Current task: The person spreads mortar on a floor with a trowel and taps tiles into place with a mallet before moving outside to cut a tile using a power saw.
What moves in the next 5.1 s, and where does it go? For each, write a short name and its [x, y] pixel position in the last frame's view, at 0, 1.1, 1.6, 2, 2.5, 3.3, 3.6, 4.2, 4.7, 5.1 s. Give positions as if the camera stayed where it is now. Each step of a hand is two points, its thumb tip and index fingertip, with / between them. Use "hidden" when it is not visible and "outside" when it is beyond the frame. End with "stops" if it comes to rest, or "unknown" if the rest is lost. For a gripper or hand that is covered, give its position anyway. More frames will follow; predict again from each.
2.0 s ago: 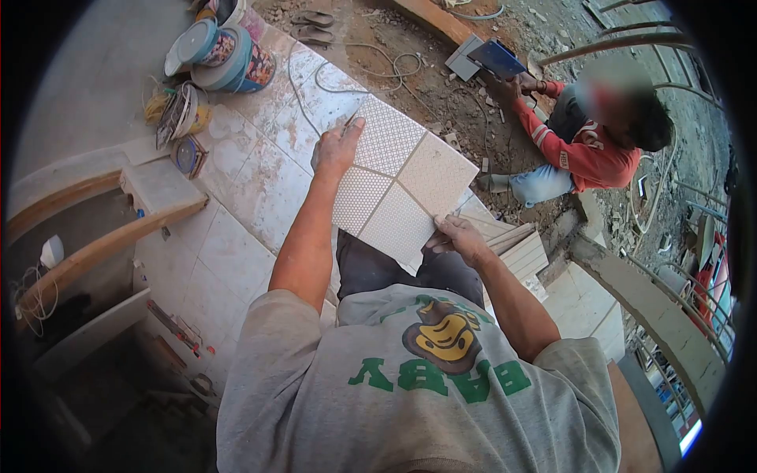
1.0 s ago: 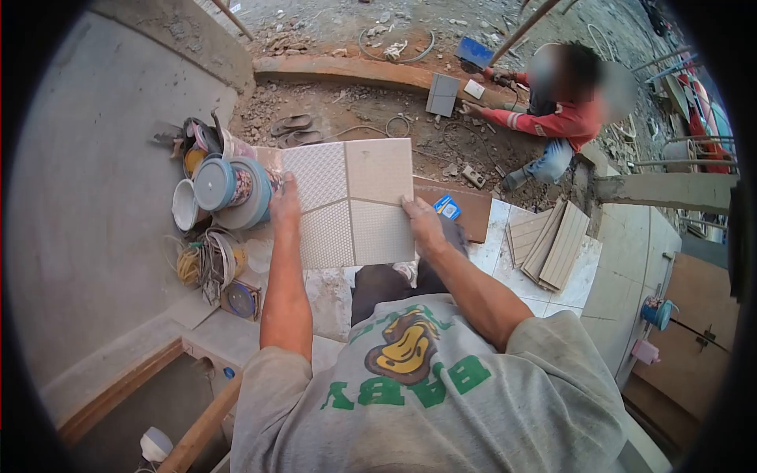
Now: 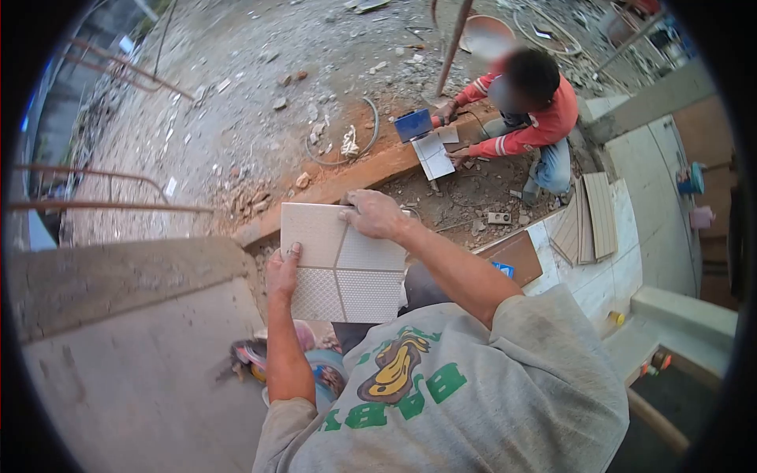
large patterned beige and white tile: [341, 264] [364, 160] [383, 166] [389, 168] [389, 168] [389, 166] [389, 161] stops
red angle grinder with blue guide plate: [423, 123] [423, 123] [423, 123] [423, 123] [441, 114] [424, 114] [415, 120] [400, 127] [411, 142] [391, 176]
left hand: [298, 245]/[294, 249] [361, 125]/[348, 131] [383, 140]/[374, 146] [387, 142]/[381, 148] [385, 137]/[381, 143] [390, 134]/[390, 140] [393, 141]/[392, 132] [386, 136]/[400, 145] [385, 140]/[395, 149] [382, 161]/[381, 181]
right hand: [345, 219]/[352, 208] [423, 185]/[425, 191] [462, 139]/[470, 133] [451, 119]/[452, 104] [448, 123]/[451, 108] [431, 124]/[434, 116] [423, 130]/[426, 121] [394, 140]/[403, 136] [387, 139]/[398, 147] [373, 169]/[386, 169]

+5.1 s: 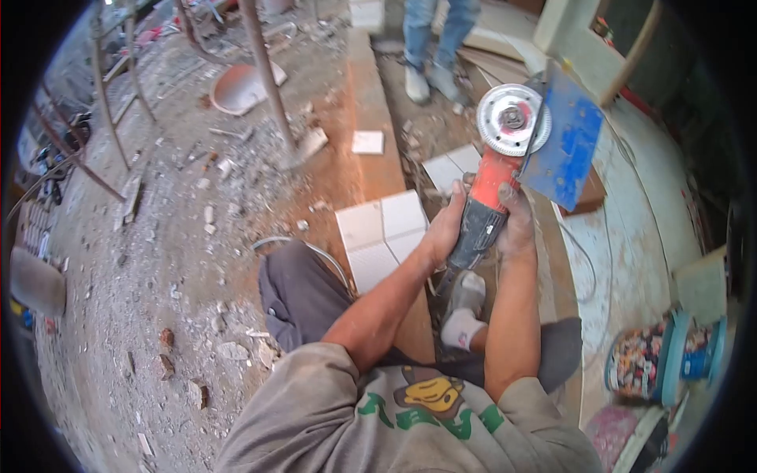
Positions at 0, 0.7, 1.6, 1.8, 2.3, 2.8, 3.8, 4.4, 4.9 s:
red angle grinder with blue guide plate: [509, 163] [532, 202] [517, 219] [504, 229] [492, 220] [498, 225] [536, 221] [526, 236] [489, 268]
left hand: [453, 185]/[485, 215] [502, 276]/[498, 254] [492, 285]/[486, 265] [481, 290]/[476, 276] [473, 285]/[474, 278] [480, 286]/[474, 275] [497, 287]/[478, 254] [468, 283]/[459, 282] [367, 233]/[347, 241]
right hand: [500, 188]/[490, 170] [541, 230]/[522, 214] [532, 237]/[499, 227] [516, 247]/[484, 239] [501, 246]/[478, 236] [508, 243]/[485, 236] [516, 229]/[520, 229] [513, 261]/[519, 247] [480, 295]/[488, 282]

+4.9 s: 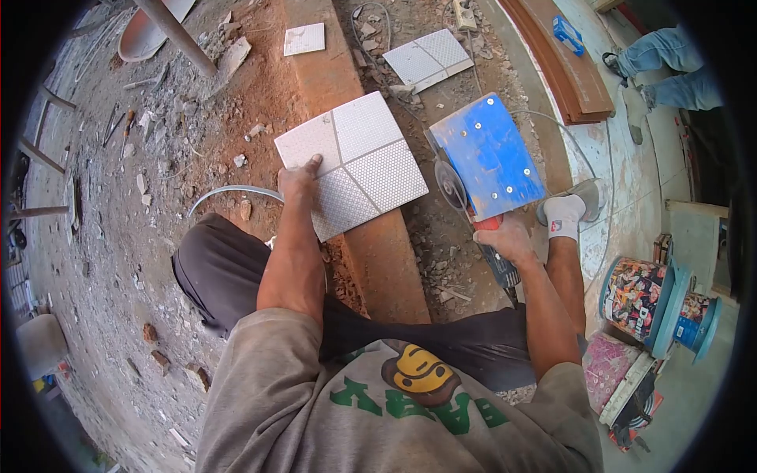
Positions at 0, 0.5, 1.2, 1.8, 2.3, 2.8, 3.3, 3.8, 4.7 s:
red angle grinder with blue guide plate: [487, 199] [477, 214] [469, 224] stops
right hand: [478, 236]/[486, 214] [463, 246]/[471, 225] [459, 257]/[467, 237] [460, 260]/[472, 238] unknown

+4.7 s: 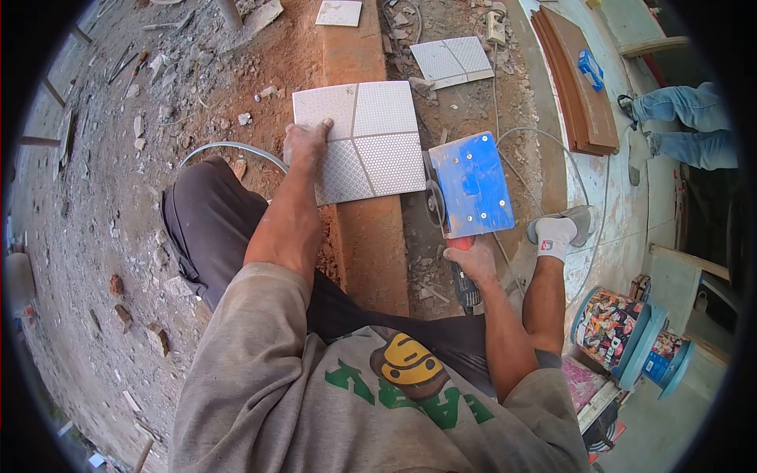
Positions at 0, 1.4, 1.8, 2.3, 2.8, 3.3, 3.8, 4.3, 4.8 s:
red angle grinder with blue guide plate: [464, 221] [462, 214] [462, 219] [463, 219] [462, 213] [463, 207] [460, 203] [461, 195] [459, 190]
right hand: [449, 254]/[462, 237] [446, 246]/[465, 225] [448, 251]/[467, 232] [447, 252]/[459, 240] [446, 245]/[465, 226] [448, 239]/[463, 222] [445, 237]/[462, 219] [445, 228]/[465, 206] [444, 224]/[464, 204]

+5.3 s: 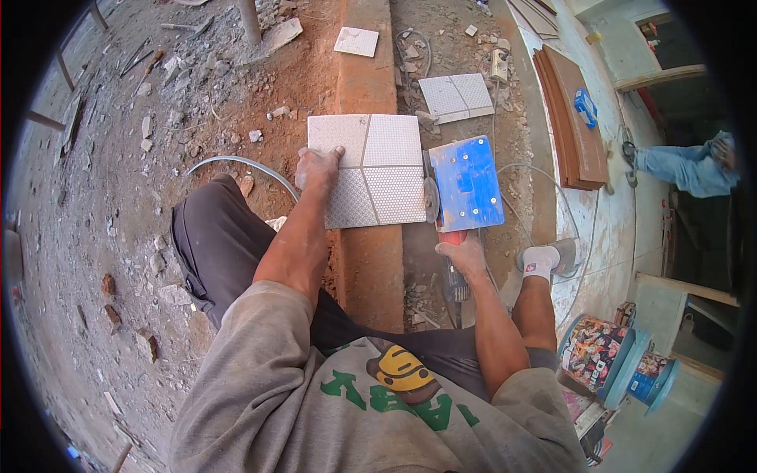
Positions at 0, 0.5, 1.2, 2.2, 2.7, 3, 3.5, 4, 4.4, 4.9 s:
red angle grinder with blue guide plate: [458, 216] [457, 211] [458, 202] [456, 193] [455, 191] [455, 187] [453, 184] [453, 179] [454, 174] [450, 167]
right hand: [441, 248]/[458, 232] [442, 242]/[460, 222] [442, 230]/[460, 212] [439, 223]/[452, 207] [439, 220]/[452, 206] [439, 216]/[453, 202] [437, 212]/[451, 198] [435, 208]/[450, 195] [438, 202]/[453, 187] [433, 195]/[447, 180]

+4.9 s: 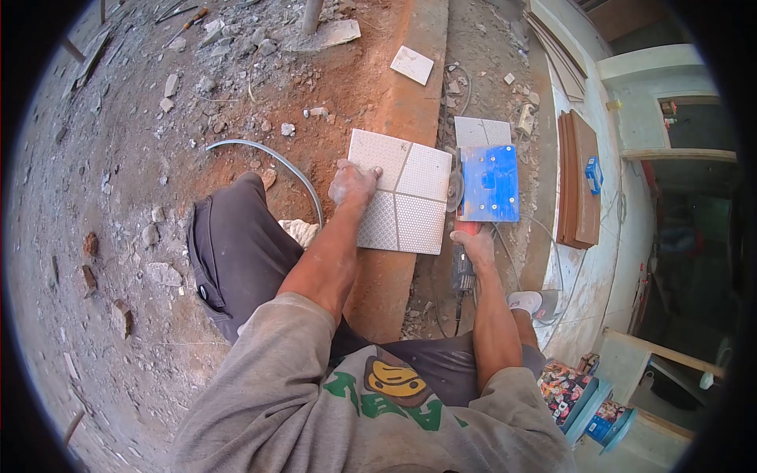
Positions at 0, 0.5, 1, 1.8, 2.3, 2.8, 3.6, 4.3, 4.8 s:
red angle grinder with blue guide plate: [475, 212] [475, 206] [474, 211] [476, 199] [478, 193] [476, 190] [473, 231] [469, 279] [471, 287]
right hand: [456, 234]/[469, 222] [456, 228]/[467, 220] [456, 233]/[471, 221] [458, 220]/[468, 212] [458, 216]/[470, 209] [458, 214]/[469, 207] [456, 255]/[468, 243] [453, 303]/[466, 286] [453, 312]/[466, 296]

